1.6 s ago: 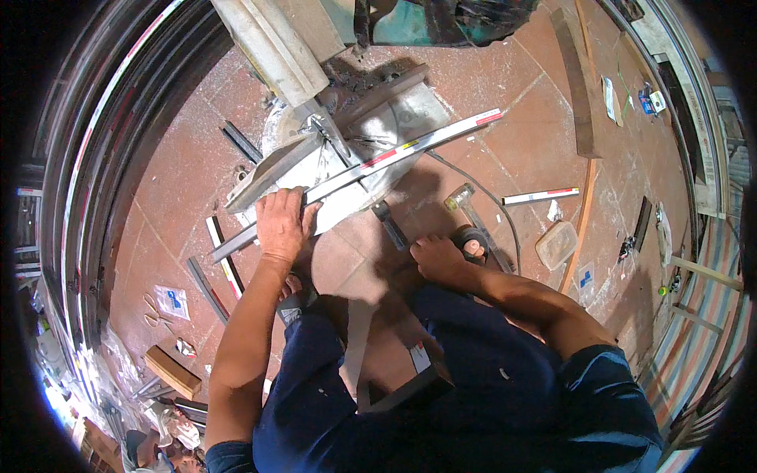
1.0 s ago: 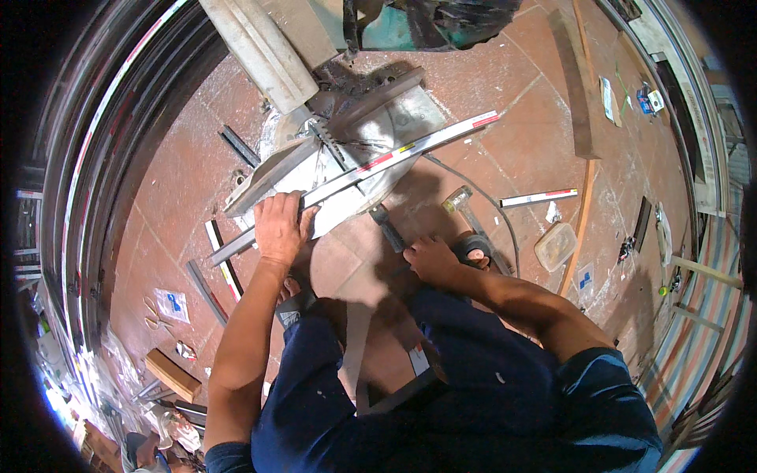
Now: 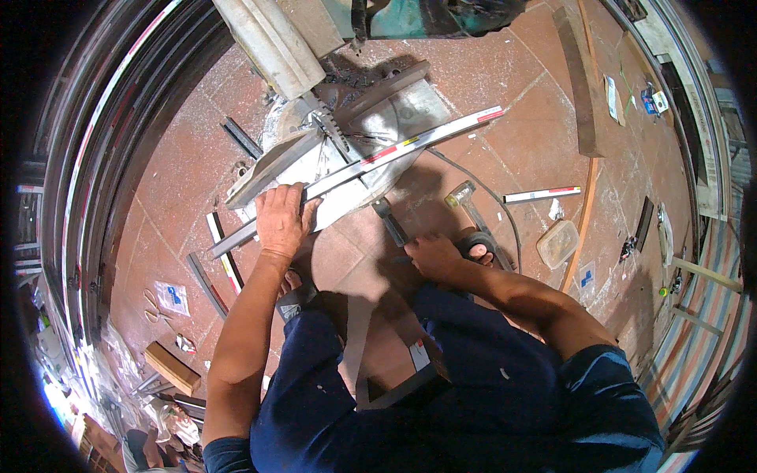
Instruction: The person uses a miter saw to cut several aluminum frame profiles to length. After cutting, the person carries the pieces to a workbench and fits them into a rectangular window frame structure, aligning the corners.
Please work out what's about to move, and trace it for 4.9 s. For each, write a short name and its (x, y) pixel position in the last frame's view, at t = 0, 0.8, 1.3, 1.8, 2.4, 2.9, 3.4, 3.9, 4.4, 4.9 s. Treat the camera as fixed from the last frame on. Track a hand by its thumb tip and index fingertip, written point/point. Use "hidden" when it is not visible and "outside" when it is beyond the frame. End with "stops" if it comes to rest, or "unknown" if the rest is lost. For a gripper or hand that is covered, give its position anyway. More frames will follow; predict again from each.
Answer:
small flat metal marking blade: (411, 246) (420, 221) (417, 221) (413, 219) (419, 209) (424, 207) (387, 169) (373, 168) stops
right hand: (418, 259)/(414, 250) (434, 229)/(440, 219) (426, 230)/(431, 215) (423, 225)/(425, 215) (425, 220)/(427, 213) (422, 207)/(425, 203) (390, 177)/(391, 172) (379, 184)/(374, 158) (377, 183)/(369, 161) (384, 181)/(379, 166)

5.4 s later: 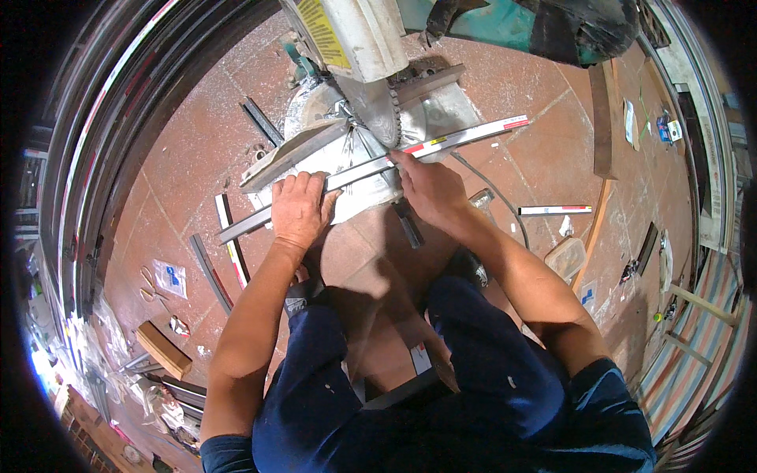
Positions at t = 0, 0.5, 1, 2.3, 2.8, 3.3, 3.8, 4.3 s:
short gray aluminum profile with labeled film: (303, 194) (302, 194) (302, 194) (308, 197) (308, 195) (309, 194) (312, 227) (315, 268)
small flat metal marking blade: (394, 162) (402, 182) (394, 159) (405, 161) (399, 161) (406, 179) (437, 221) (431, 218)
left hand: (336, 194)/(322, 177) (337, 193)/(322, 177) (336, 194)/(322, 176) (342, 197)/(329, 181) (341, 195)/(326, 181) (341, 194)/(327, 180) (338, 237)/(328, 213) (340, 268)/(331, 241)
right hand: (403, 174)/(397, 154) (412, 185)/(401, 171) (408, 171)/(396, 151) (418, 173)/(411, 154) (408, 175)/(403, 155) (414, 186)/(407, 174) (446, 225)/(444, 230) (430, 219)/(435, 200)

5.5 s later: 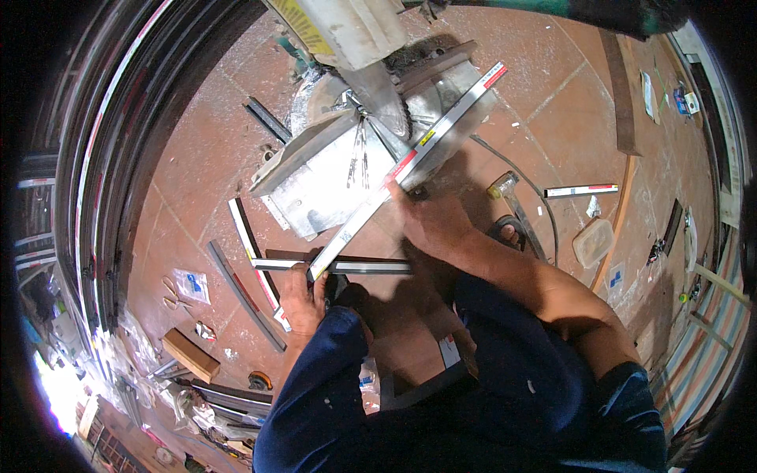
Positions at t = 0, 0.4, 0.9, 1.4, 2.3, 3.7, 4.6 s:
long aluminum profile with white film: (408, 163) (405, 164) (404, 159) (406, 156) (440, 170) (441, 158) (438, 180)
short aluminum profile with white and red film: (581, 190) (581, 190) (579, 189) (556, 164) (499, 134) (494, 128) (505, 144)
left hand: (322, 275)/(307, 263) (320, 277)/(305, 267) (326, 275)/(309, 266) (339, 275)/(328, 266) (348, 285)/(344, 272) stops
right hand: (409, 216)/(393, 176) (445, 204)/(444, 186) (563, 179)/(557, 197) (538, 176)/(528, 167) (468, 154)/(470, 149) (460, 159)/(464, 150) (483, 154)/(481, 156)

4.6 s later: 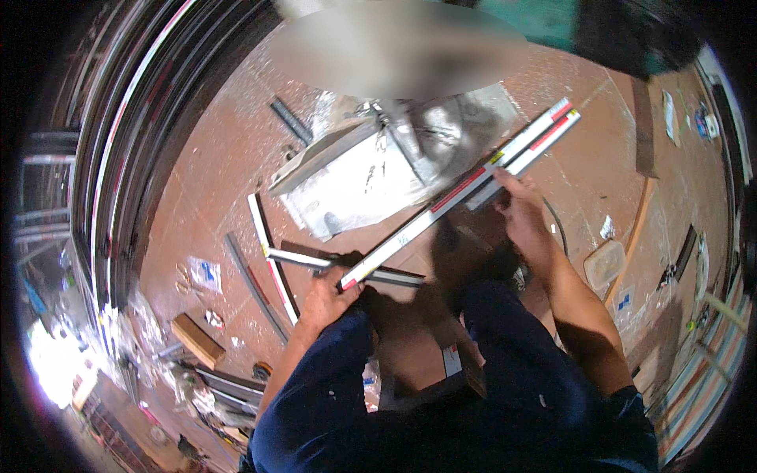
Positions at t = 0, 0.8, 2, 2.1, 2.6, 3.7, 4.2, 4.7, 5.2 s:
long aluminum profile with white film: (455, 193) (431, 175) (491, 181) (490, 178) (493, 177) (362, 172) (381, 160) (536, 214) (587, 146)
short gray aluminum profile with labeled film: (343, 267) (363, 267) (574, 150) (575, 149) (571, 146) (535, 181) (509, 192) (546, 177) (592, 177)
short aluminum profile with white and red film: (524, 160) (598, 145) stops
left hand: (360, 289)/(352, 275) (340, 285)/(328, 272) (370, 282)/(359, 264) (367, 280)/(357, 263) (362, 280)/(356, 263) (294, 242)/(275, 231) (290, 211)/(289, 210) (417, 303)/(423, 282) (298, 303)/(284, 300)
right hand: (501, 170)/(499, 171) (421, 276)/(417, 257) (519, 176)/(517, 171) (519, 175)/(516, 169) (515, 179)/(513, 168) (505, 223)/(504, 221) (485, 245)/(480, 238) (541, 189)/(521, 186) (591, 208)/(589, 204)

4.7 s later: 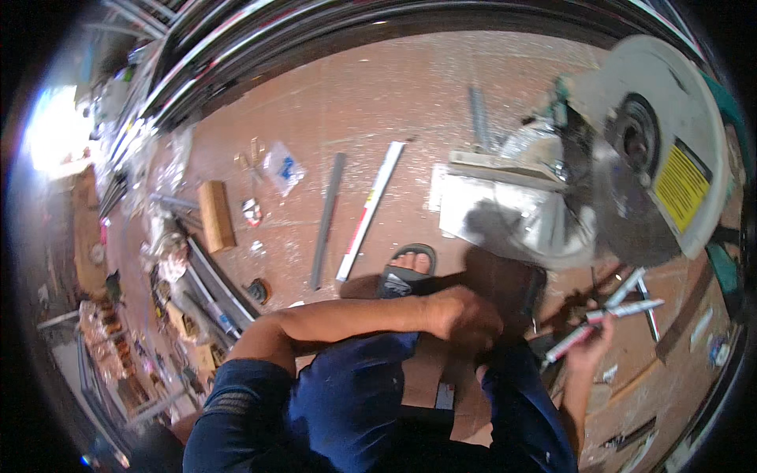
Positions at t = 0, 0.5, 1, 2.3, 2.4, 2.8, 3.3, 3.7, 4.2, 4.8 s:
long aluminum profile with white film: (588, 328) (651, 306) (651, 306) hidden hidden hidden hidden hidden hidden hidden
short gray aluminum profile with labeled film: (625, 310) (639, 327) (692, 408) (324, 225) (351, 233) (227, 170) (127, 79) (109, 58) (82, 131) (72, 185)
short aluminum profile with white film and yellow label: (370, 210) (366, 204) (350, 221) (263, 230) (247, 230) outside (92, 315) (86, 279) (84, 269) (102, 257)
short dark gray aluminum profile: (328, 221) (328, 221) (336, 234) (258, 211) (237, 211) outside (82, 292) (81, 267) (79, 261) (100, 254)
left hand: (479, 337)/(494, 324) (352, 259)/(340, 248) (362, 275)/(347, 267) (292, 243)/(287, 235) (270, 274)/(266, 267) outside (100, 334)/(115, 351) (83, 263)/(100, 284) (83, 252)/(92, 264) (101, 232)/(107, 232)
right hand: (608, 314)/(595, 302) (617, 349)/(616, 346) (658, 403)/(659, 390) (332, 249)/(315, 231) (353, 252)/(338, 241) (228, 191)/(233, 163) (159, 43)/(173, 39) (107, 55)/(112, 52) (100, 100)/(106, 92) (72, 190)/(75, 186)

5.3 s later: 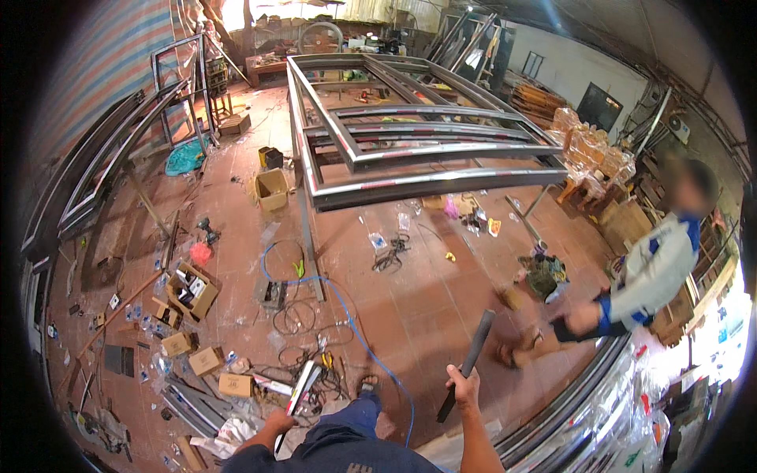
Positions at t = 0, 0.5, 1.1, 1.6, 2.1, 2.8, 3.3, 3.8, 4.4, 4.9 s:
short gray aluminum profile with labeled film: (466, 367) (458, 255) (500, 221) (493, 168) (458, 139) (449, 143) (442, 139) (445, 141) (437, 139) (442, 147)
short aluminum profile with white film and yellow label: (297, 394) (456, 222) (480, 225) (469, 162) (424, 145) (395, 247) (404, 339) (441, 417) (405, 401) (292, 277)
short dark gray aluminum profile: (306, 393) (466, 221) (483, 219) (471, 152) (420, 143) (392, 251) (401, 342) (444, 419) (408, 404) (286, 279)
left hand: (297, 421)/(286, 418) (451, 272)/(442, 258) (492, 243)/(486, 244) (480, 193)/(469, 192) (441, 164)/(427, 171) (424, 254)/(420, 268) (429, 347)/(425, 362) (451, 401)/(463, 405) (420, 388)/(433, 392) (315, 284)/(315, 296)
right hand: (453, 367)/(457, 371) (447, 250)/(446, 249) (492, 225)/(489, 233) (492, 160)/(485, 163) (459, 133)/(453, 136) (442, 136)/(436, 140) (428, 142)/(426, 146) (433, 140)/(434, 145) (435, 144)/(438, 150) (436, 146)/(437, 150)

